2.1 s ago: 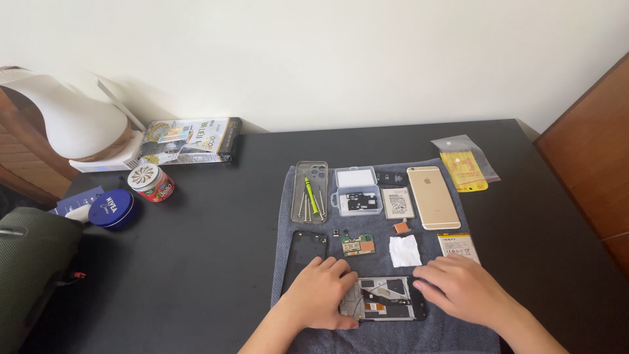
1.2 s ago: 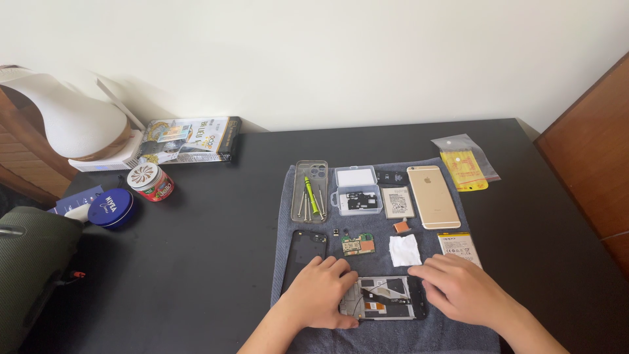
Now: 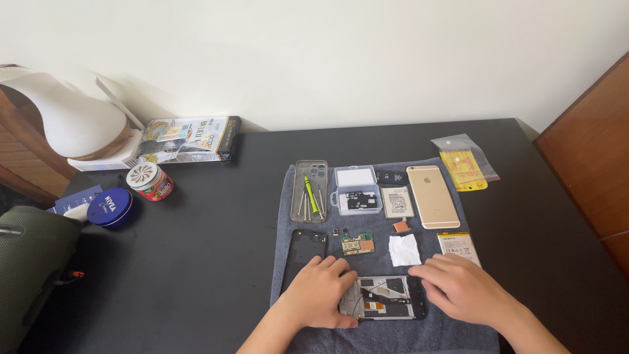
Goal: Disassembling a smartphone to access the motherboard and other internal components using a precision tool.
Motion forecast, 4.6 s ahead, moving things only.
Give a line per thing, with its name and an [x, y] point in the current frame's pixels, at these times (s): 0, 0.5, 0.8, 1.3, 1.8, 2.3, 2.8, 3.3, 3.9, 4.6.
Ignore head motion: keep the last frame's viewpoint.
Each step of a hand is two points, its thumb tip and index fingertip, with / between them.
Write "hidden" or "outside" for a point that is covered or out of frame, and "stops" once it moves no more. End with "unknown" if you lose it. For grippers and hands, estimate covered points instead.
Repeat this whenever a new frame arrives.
thin silver precision screwdriver: hidden hidden hidden hidden [433, 270] [441, 282] [431, 281] hidden hidden hidden
right hand: [425, 283]/[412, 276] [432, 285]/[410, 276] [424, 279]/[418, 278] [430, 284]/[412, 276] [435, 274]/[425, 268] [444, 288]/[450, 285] [424, 285]/[431, 290] [419, 291]/[423, 292] [420, 289]/[416, 290] [422, 295]/[413, 295]

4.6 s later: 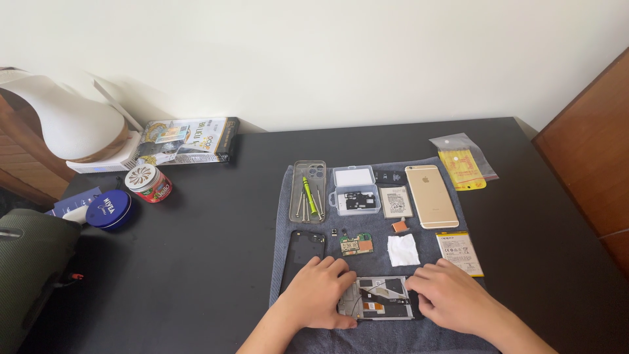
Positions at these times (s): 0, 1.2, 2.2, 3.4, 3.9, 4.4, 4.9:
right hand: [421, 295]/[411, 295] [420, 297]/[415, 300] [420, 294]/[415, 295] [423, 297]/[418, 300] [418, 291]/[425, 291] [424, 292]/[423, 291] [427, 295]/[423, 298]

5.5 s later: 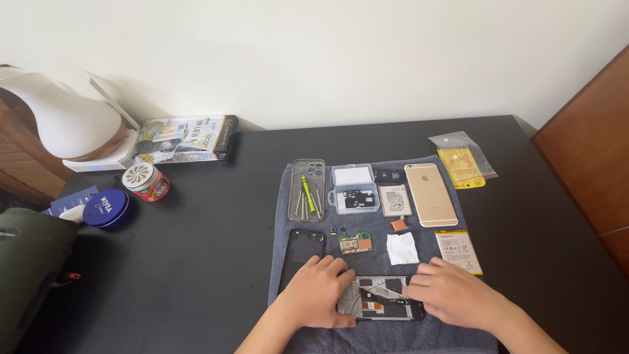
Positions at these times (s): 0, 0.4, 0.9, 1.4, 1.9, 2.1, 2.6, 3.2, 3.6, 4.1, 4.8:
right hand: [423, 302]/[410, 299] [423, 301]/[412, 302] [424, 290]/[425, 294] [422, 296]/[423, 299] [423, 296]/[422, 298] [423, 295]/[422, 298] [422, 293]/[420, 296] stops

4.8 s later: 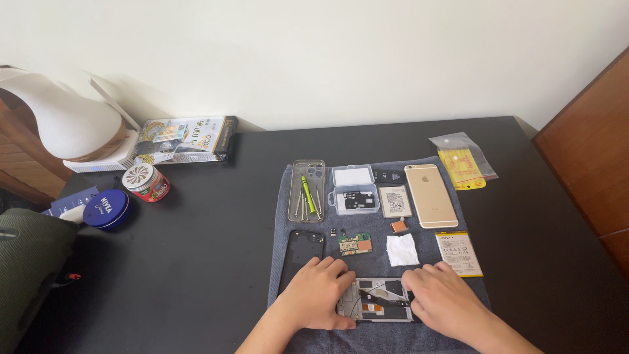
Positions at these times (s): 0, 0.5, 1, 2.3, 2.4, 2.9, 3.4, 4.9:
right hand: [422, 295]/[416, 295] [425, 296]/[421, 296] [424, 296]/[424, 299] [386, 221]/[378, 220] [370, 210]/[365, 212] [343, 197]/[338, 196] [367, 211]/[361, 211] [408, 323]/[389, 275]

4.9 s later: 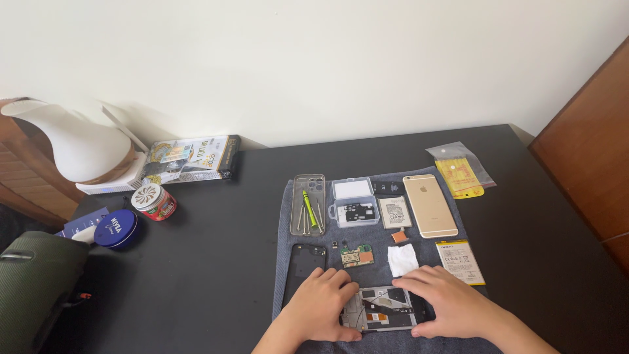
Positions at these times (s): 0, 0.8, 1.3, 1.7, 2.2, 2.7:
right hand: [415, 335]/[393, 286] [433, 330]/[400, 286] [441, 311]/[464, 305] [445, 305]/[458, 308] [441, 305]/[456, 305] [439, 304]/[454, 304]

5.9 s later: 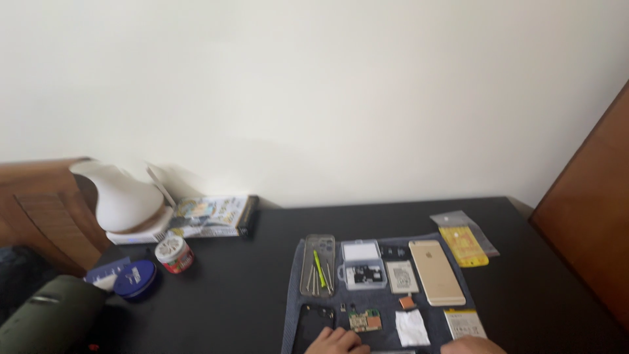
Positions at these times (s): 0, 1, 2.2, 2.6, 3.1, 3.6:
thin silver precision screwdriver: hidden [456, 339] outside stops
opened smartphone chassis: [393, 352] [396, 339] outside stops
left hand: [366, 353]/[369, 349] outside/[371, 315] outside/[373, 333] stops
right hand: outside [454, 343]/[473, 346] outside stops

